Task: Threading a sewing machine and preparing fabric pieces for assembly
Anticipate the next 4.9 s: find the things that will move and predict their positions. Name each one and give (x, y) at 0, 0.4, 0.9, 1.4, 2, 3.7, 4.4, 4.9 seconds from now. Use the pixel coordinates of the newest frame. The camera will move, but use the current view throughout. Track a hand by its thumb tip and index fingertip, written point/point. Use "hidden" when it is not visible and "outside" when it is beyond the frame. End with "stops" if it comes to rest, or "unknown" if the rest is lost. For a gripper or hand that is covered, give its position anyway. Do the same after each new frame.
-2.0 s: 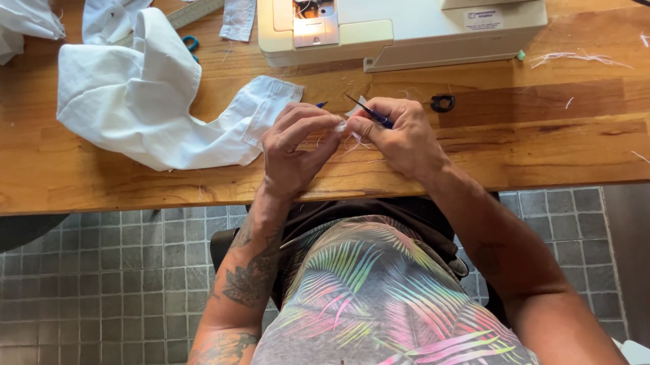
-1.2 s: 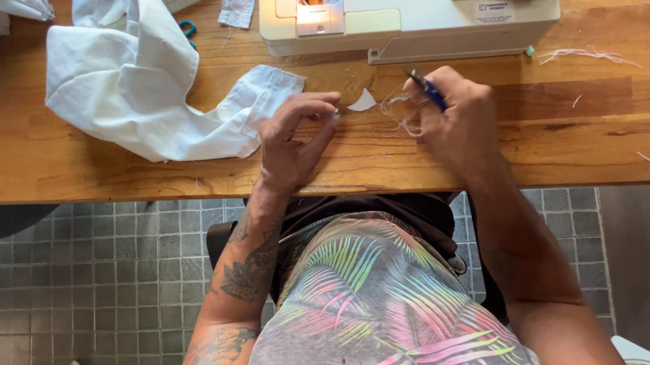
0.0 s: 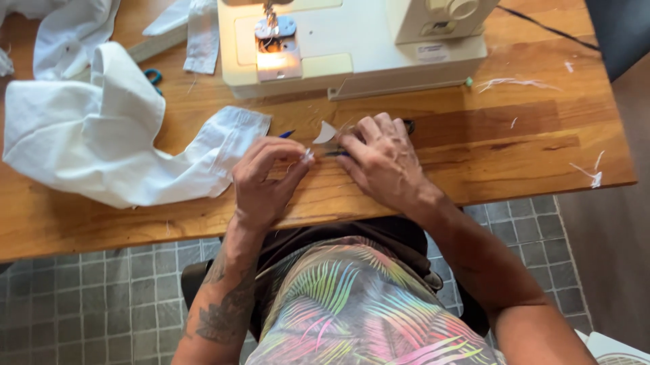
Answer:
blue thread snips: (339, 153) (346, 153) (354, 152) stops
clear plastic bobbin: (308, 156) (338, 145) (377, 54) outside outside hidden hidden hidden
tangle of loose white thread: (345, 130) (353, 131) (362, 132) stops
white sewing machine thread strand: hidden hidden hidden outside outside hidden (258, 143) (227, 204)
left hand: (312, 154)/(306, 151) (336, 146)/(335, 144) (376, 56)/(376, 50) outside outside unknown
right hand: (336, 158)/(340, 141) (335, 166)/(336, 131) (390, 120)/(409, 119) outside outside unknown

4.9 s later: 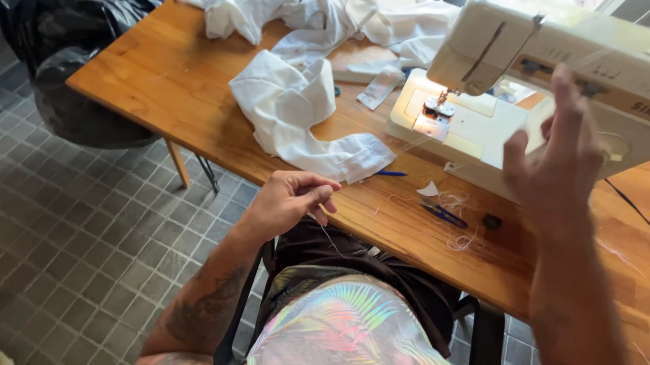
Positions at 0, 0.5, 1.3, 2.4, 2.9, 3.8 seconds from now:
clear plastic bobbin: hidden hidden hidden (461, 230) (471, 225) (427, 221)
white sewing machine thread strand: (350, 180) (408, 165) (388, 199) (396, 195) (394, 198) (402, 196)
left hand: (332, 191)/(340, 191) (372, 171)/(382, 172) (349, 138)/(355, 136) (331, 139)/(323, 113) (388, 197)/(386, 195) (394, 199)/(395, 201)
right hand: (529, 125)/(559, 79) (437, 223)/(428, 209) (434, 253)/(433, 248) (457, 231)/(454, 220) (459, 228)/(466, 208) (433, 222)/(424, 208)

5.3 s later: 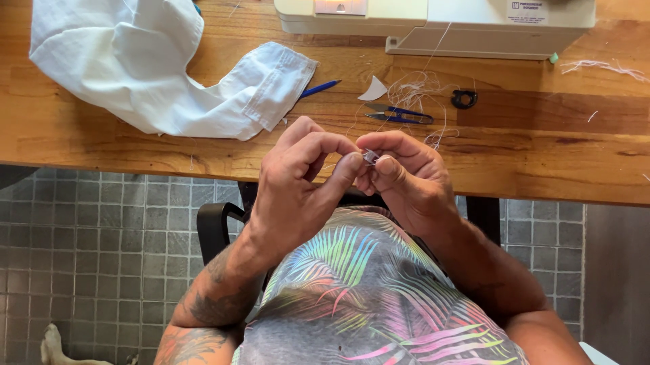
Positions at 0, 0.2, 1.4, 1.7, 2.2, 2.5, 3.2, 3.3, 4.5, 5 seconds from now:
left hand: (358, 155)/(355, 158) (356, 151)/(354, 155) (351, 153)/(348, 155) (350, 153)/(347, 154) (351, 156)/(344, 158) (355, 159)/(350, 159) (358, 159)/(353, 158) (356, 161)/(352, 159) (350, 168)/(350, 165) (349, 166)/(347, 162)
right hand: (384, 163)/(363, 143) (385, 163)/(362, 145) (380, 163)/(359, 148) (380, 162)/(356, 152) (386, 151)/(362, 148) (383, 161)/(374, 148) (382, 164)/(371, 156) (382, 166)/(370, 156) (375, 170)/(366, 157) (374, 173)/(364, 157)

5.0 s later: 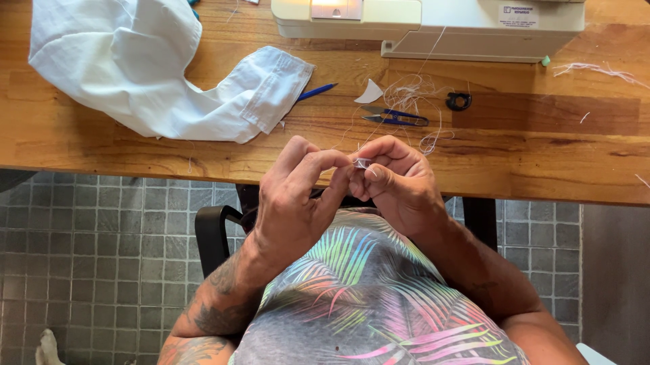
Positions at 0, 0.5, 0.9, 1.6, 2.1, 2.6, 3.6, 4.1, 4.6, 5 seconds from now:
clear plastic bobbin: (362, 163) (362, 164) (362, 169) (364, 167) (361, 166) (361, 167) (358, 168) (356, 173) (354, 177) (354, 180)
white sewing machine thread strand: (353, 159) (354, 160) (353, 162) (356, 161) (352, 163) (352, 165) (348, 177) (346, 181) stops
right hand: (371, 173)/(362, 158) (370, 174)/(363, 156) (369, 178)/(366, 147) (370, 174)/(365, 156) (366, 173)/(365, 155) (361, 179)/(366, 157) (360, 183)/(366, 162) (356, 188)/(364, 167) (351, 187)/(357, 161) (350, 184)/(357, 169)

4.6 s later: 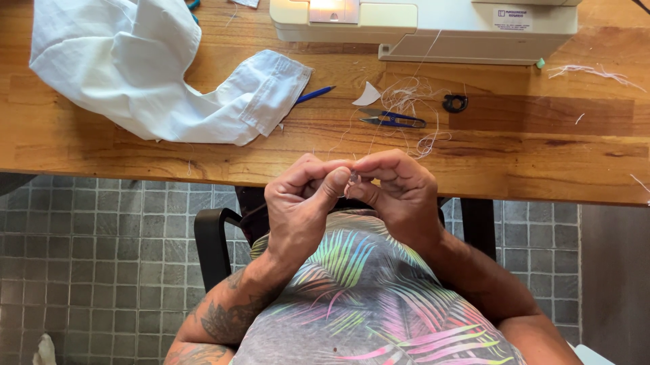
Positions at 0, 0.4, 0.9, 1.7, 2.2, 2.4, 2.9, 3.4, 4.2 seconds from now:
clear plastic bobbin: (353, 178) (353, 181) (352, 178) (352, 167) (349, 162) (349, 161) (354, 162) (364, 157) (401, 150)
white sewing machine thread strand: (346, 185) (347, 184) (347, 174) (349, 161) (350, 156) (356, 156) (361, 153) (380, 153) (444, 154)
left hand: (345, 170)/(344, 160) (345, 171)/(345, 162) (346, 169)/(347, 160) (347, 157)/(352, 151) (345, 150)/(347, 146) (344, 149)/(347, 146) (351, 148)/(353, 144) (373, 164)/(365, 142) (410, 160)/(399, 140)
right hand: (350, 189)/(357, 163) (349, 185)/(356, 170) (352, 184)/(373, 174) (348, 177)/(356, 158) (347, 168)/(351, 149) (352, 160)/(352, 147) (359, 153)/(357, 154) (391, 150)/(390, 151) (590, 159)/(571, 148)

